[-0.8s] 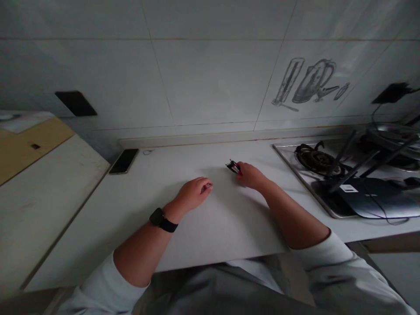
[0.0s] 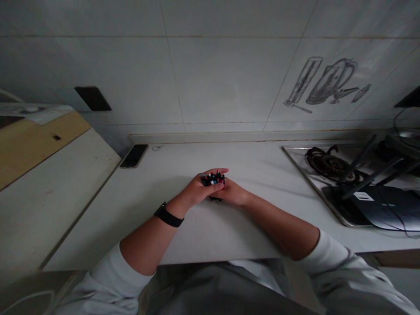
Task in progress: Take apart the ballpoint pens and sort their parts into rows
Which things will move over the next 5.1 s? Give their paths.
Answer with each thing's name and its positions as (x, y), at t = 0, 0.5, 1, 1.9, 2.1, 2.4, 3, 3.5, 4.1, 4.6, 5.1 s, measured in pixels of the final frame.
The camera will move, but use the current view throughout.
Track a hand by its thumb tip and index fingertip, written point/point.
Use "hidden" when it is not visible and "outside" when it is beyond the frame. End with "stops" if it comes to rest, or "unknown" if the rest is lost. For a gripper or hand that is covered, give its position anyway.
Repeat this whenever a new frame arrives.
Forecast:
bunch of ballpoint pens: (213, 182) (205, 174) (210, 184) (208, 202) (208, 202) (209, 202) (209, 209) (208, 213) (203, 209) stops
red ballpoint pen: hidden hidden hidden hidden hidden hidden (230, 198) (232, 181) (218, 165) (211, 168) (211, 169)
left hand: (225, 183)/(227, 172) (214, 174)/(211, 170) (221, 183)/(217, 179) (214, 189)/(213, 175) (216, 187)/(212, 181) (215, 185)/(211, 179) (220, 192)/(216, 185) (219, 194)/(216, 190) (209, 170)/(208, 167) (206, 171)/(206, 170) (207, 172)/(206, 170)
right hand: (206, 194)/(203, 188) (223, 183)/(216, 169) (225, 169)/(220, 168) (216, 186)/(213, 181) (218, 186)/(215, 183) (222, 185)/(219, 183) (226, 187)/(227, 185) (231, 170)/(231, 171) (224, 162)/(226, 164) (217, 166)/(215, 169) (217, 170)/(215, 171)

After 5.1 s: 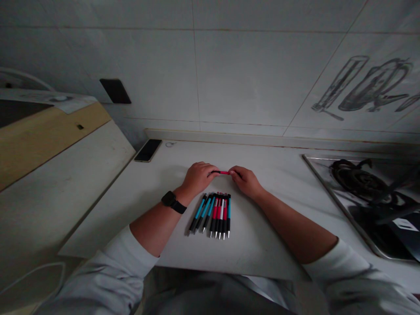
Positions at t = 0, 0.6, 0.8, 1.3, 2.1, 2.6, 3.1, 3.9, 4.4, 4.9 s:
red ballpoint pen: (224, 172) (225, 174) (225, 173) (225, 173) (228, 171) (238, 163) (234, 169) hidden hidden (165, 190)
thin white pen refill: hidden hidden hidden hidden hidden (219, 165) (215, 164) hidden hidden (197, 139)
black pen grip section: hidden hidden hidden hidden (213, 176) (207, 173) (204, 170) hidden hidden (189, 156)
left hand: (219, 175)/(219, 173) (220, 176)/(219, 174) (220, 176)/(219, 173) (219, 175)/(219, 173) (217, 177)/(221, 175) (213, 171)/(213, 173) (210, 169)/(210, 171) unknown
right hand: (231, 173)/(229, 174) (229, 175)/(228, 175) (230, 175)/(228, 176) (229, 176)/(228, 174) (230, 171)/(233, 170) (243, 162)/(245, 163) (238, 166)/(239, 166) unknown

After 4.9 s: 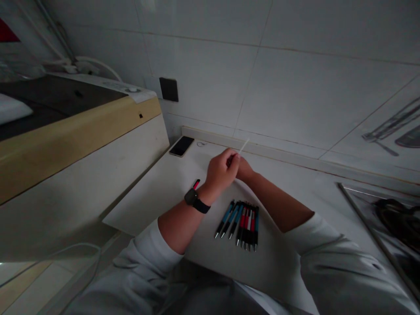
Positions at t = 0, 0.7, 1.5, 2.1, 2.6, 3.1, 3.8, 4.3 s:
thin white pen refill: (243, 146) (227, 141) (256, 176) (256, 174) (271, 164) (256, 165) (256, 170) (256, 170)
black pen grip section: (230, 160) (217, 154) (238, 179) (239, 178) (237, 176) (236, 176) (240, 179) (240, 179)
left hand: (239, 156)/(239, 160) (224, 149)/(225, 154) (246, 180)/(244, 182) (247, 178)/(246, 180) (246, 177)/(245, 177) (244, 178)/(243, 178) (245, 183)/(244, 181) (247, 184)/(245, 183)
right hand: (224, 164)/(223, 164) (245, 173)/(241, 174) (256, 181)/(252, 180) (258, 177)/(254, 174) (266, 165)/(263, 167) (251, 167)/(251, 165) (246, 180)/(245, 183) (244, 185)/(246, 184)

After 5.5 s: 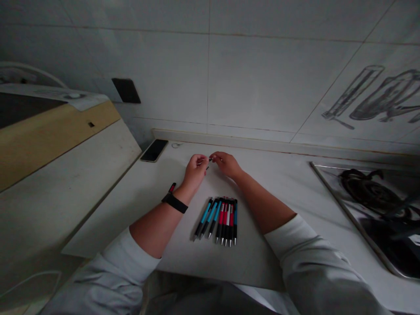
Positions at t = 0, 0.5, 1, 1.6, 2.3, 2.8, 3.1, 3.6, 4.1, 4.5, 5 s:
black pen grip section: (211, 158) (225, 172) (223, 171) (222, 169) (224, 168) (228, 165) (233, 161) (249, 153) (241, 160) hidden hidden
left hand: (208, 159)/(205, 159) (222, 172)/(222, 172) (221, 168)/(219, 171) (219, 168)/(216, 171) (211, 163)/(209, 165) (188, 155)/(189, 154) (191, 156)/(193, 156) (203, 157)/(200, 157) (212, 166)/(209, 166) (217, 165)/(214, 163) (228, 168)/(226, 167)
right hand: (213, 158)/(209, 159) (227, 169)/(228, 178) (224, 167)/(223, 174) (224, 168)/(225, 170) (225, 170)/(224, 169) (229, 168)/(227, 166) (234, 163)/(233, 161) (251, 153)/(248, 151) (242, 161)/(239, 160) (238, 167)/(241, 172) (245, 167)/(248, 165)

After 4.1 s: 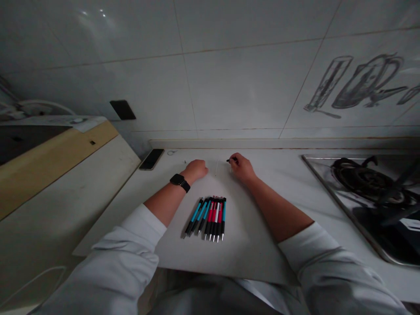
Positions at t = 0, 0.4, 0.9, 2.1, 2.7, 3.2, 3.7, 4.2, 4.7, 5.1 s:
black pen grip section: (230, 160) hidden hidden hidden hidden hidden hidden (197, 158) (196, 159) (194, 160)
left hand: (205, 169)/(203, 169) (209, 167)/(207, 165) (220, 169)/(219, 169) (238, 162)/(232, 164) (213, 170)/(210, 169) (221, 160)/(216, 162) (220, 172)/(218, 172) (195, 161)/(194, 161) (197, 162)/(192, 162) (204, 166)/(200, 164)
right hand: (231, 161)/(230, 160) (229, 167)/(233, 171) (236, 166)/(240, 164) (257, 165)/(261, 165) (260, 154)/(262, 163) (261, 150)/(257, 152) (215, 165)/(216, 168) (221, 163)/(219, 165) (220, 170)/(215, 170) (220, 175)/(215, 175)

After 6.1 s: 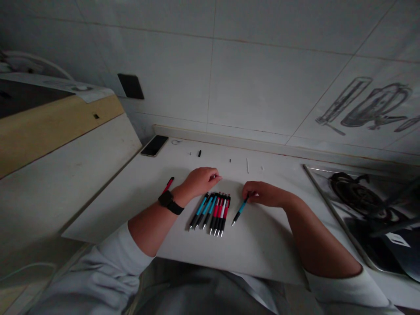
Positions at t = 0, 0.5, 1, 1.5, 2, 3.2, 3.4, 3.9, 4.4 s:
blue ballpoint pen: (242, 207) (232, 177) (229, 177) (230, 176) (229, 177) (228, 178) (229, 178) (240, 175) (243, 178)
left hand: (221, 178)/(218, 181) (221, 179)/(222, 176) (217, 177)/(218, 179) (220, 177)/(220, 176) (219, 175)/(220, 177) (217, 179)/(220, 181) (219, 180)/(222, 180) (211, 177)/(212, 180) (212, 178)/(212, 180)
right hand: (249, 200)/(244, 201) (240, 180)/(239, 178) (239, 178)/(233, 178) (238, 178)/(234, 175) (237, 179)/(233, 176) (236, 180)/(232, 177) (237, 179)/(233, 176) (247, 175)/(242, 174) (248, 177)/(243, 176)

